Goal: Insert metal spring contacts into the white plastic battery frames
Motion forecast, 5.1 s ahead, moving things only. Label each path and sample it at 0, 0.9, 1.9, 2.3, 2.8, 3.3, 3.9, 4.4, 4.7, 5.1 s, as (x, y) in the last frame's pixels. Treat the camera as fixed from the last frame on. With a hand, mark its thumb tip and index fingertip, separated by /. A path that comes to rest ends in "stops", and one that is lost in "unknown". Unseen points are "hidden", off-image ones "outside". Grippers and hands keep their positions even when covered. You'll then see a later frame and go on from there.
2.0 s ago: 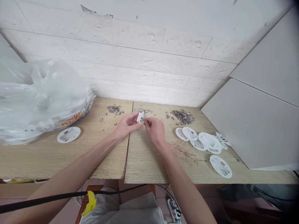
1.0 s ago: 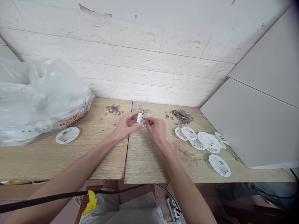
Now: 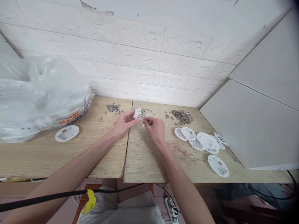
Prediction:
round white plastic battery frame: (138, 114) (139, 117) (138, 122) (135, 121) (135, 154) (135, 156) (130, 131) (135, 126) (150, 122) (193, 129)
thin metal pick tool: (147, 121) (144, 121) (149, 117) (143, 124) (156, 117) (153, 120) (156, 117) (148, 122) (164, 119) (211, 127)
left hand: (141, 120)/(141, 110) (143, 124)/(143, 112) (136, 118)/(138, 114) (133, 119)/(135, 120) (136, 149)/(138, 150) (135, 151)/(137, 148) (138, 123)/(138, 125) (133, 123)/(129, 122) (139, 121)/(138, 119) (135, 120)/(139, 122)
right hand: (145, 120)/(142, 120) (146, 122)/(142, 121) (141, 118)/(143, 118) (136, 122)/(136, 121) (151, 113)/(148, 117) (147, 114)/(145, 120) (150, 113)/(148, 118) (138, 120)/(138, 120) (156, 118)/(155, 117) (200, 127)/(201, 126)

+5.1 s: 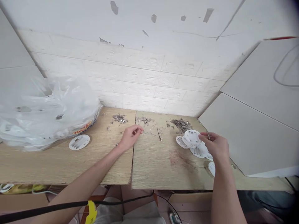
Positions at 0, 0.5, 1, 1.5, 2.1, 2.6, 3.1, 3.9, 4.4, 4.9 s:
round white plastic battery frame: (79, 142) (79, 142) (79, 142) (90, 142) (136, 123) (142, 126) (144, 128) (143, 125) (144, 127) (145, 127)
thin metal pick tool: (208, 136) (206, 132) hidden hidden (153, 128) (157, 124) (154, 126) (156, 125) stops
left hand: (140, 130)/(143, 131) (136, 128)/(140, 129) (100, 144)/(105, 140) (96, 144)/(95, 136) (137, 128)/(140, 119) (143, 132)/(142, 118) (145, 135)/(145, 121) (145, 130)/(142, 119) (144, 131)/(142, 120) (148, 135)/(145, 121)
right hand: (199, 136)/(200, 135) (201, 131)/(199, 132) (151, 131)/(153, 133) (153, 132)/(152, 133) (151, 128)/(148, 128) (151, 125)/(149, 125) (149, 128)/(147, 128) (149, 128)/(148, 127) (150, 127)/(149, 127) (149, 128)/(151, 127)

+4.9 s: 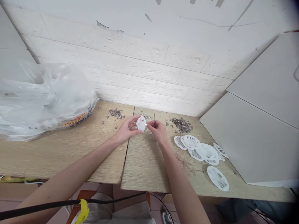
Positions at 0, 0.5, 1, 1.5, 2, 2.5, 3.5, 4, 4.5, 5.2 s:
thin metal pick tool: (155, 123) (155, 123) (154, 125) (154, 123) (154, 123) (150, 125) (148, 127) (148, 127) (149, 128) (143, 127)
left hand: (143, 132)/(142, 117) (144, 136)/(146, 122) (144, 136)/(143, 123) (146, 134)/(143, 123) (142, 126)/(143, 122) (138, 118)/(140, 120) (138, 119)/(141, 121) (138, 119)/(141, 121) (138, 120)/(142, 122) (142, 122)/(142, 120)
right hand: (146, 124)/(148, 124) (145, 126)/(149, 126) (145, 123)/(147, 126) (145, 123)/(146, 125) (146, 122)/(147, 125) (147, 124)/(144, 125) (145, 127)/(143, 132) (146, 127)/(142, 125) (146, 127)/(141, 126) (146, 129)/(142, 130)

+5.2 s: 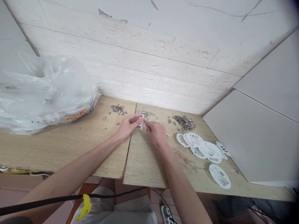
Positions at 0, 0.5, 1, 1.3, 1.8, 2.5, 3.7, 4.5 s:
thin metal pick tool: (146, 123) (147, 124) (148, 124) (149, 124) (149, 125) (147, 127) (152, 120) (149, 127)
left hand: (144, 119)/(144, 117) (146, 121)/(145, 119) (142, 116)/(144, 118) (143, 117)/(144, 118) (143, 118)/(144, 117) (146, 122)/(145, 119) (141, 121)/(143, 113) (139, 121)/(140, 120)
right hand: (148, 125)/(144, 126) (145, 125)/(143, 129) (147, 124)/(145, 125) (147, 125)/(144, 126) (147, 125)/(145, 127) (147, 125)/(145, 128) (147, 119)/(146, 120) (144, 124)/(141, 122)

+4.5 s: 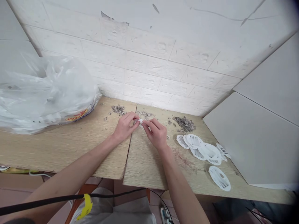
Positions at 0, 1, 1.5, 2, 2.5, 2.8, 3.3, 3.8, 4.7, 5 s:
round white plastic battery frame: (141, 122) (138, 153) (138, 153) (140, 151) (142, 134) (142, 131) (142, 131) (141, 130) (139, 122) (139, 125)
thin metal pick tool: (149, 128) (155, 125) (153, 126) hidden hidden hidden hidden (158, 123) (155, 121) (153, 123)
left hand: (139, 122)/(140, 121) (138, 148)/(138, 148) (138, 148)/(138, 146) (140, 147)/(141, 144) (143, 130)/(143, 128) (142, 127)/(142, 125) (142, 127)/(142, 126) (141, 126)/(142, 125) (140, 122)/(141, 121) (142, 122)/(143, 124)
right hand: (144, 125)/(141, 123) (150, 120)/(149, 126) (148, 121)/(147, 127) (175, 123)/(177, 119) (173, 128)/(171, 125) (171, 126)/(170, 125) (167, 125)/(165, 125) (156, 122)/(153, 120) (147, 122)/(146, 121) (144, 124)/(143, 122)

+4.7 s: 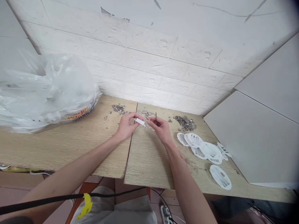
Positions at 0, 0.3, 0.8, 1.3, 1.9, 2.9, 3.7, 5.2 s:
round white plastic battery frame: (140, 121) (140, 124) (139, 124) (139, 125) (142, 125) (144, 129) (142, 130) (147, 123)
thin metal pick tool: (156, 120) (154, 122) (154, 122) (151, 124) (157, 121) (152, 123) (153, 125) (155, 124)
left hand: (141, 121)/(142, 120) (143, 121)/(144, 123) (141, 120)/(144, 123) (139, 122)/(144, 121) (142, 125)/(143, 117) (147, 124)/(146, 125) (145, 122)/(142, 127) (144, 120)/(147, 118)
right hand: (148, 121)/(146, 120) (145, 123)/(144, 121) (144, 123)/(144, 123) (142, 125)/(143, 127) (150, 119)/(149, 118) (147, 123)/(145, 124) (146, 124)/(144, 124) (149, 120)/(150, 121)

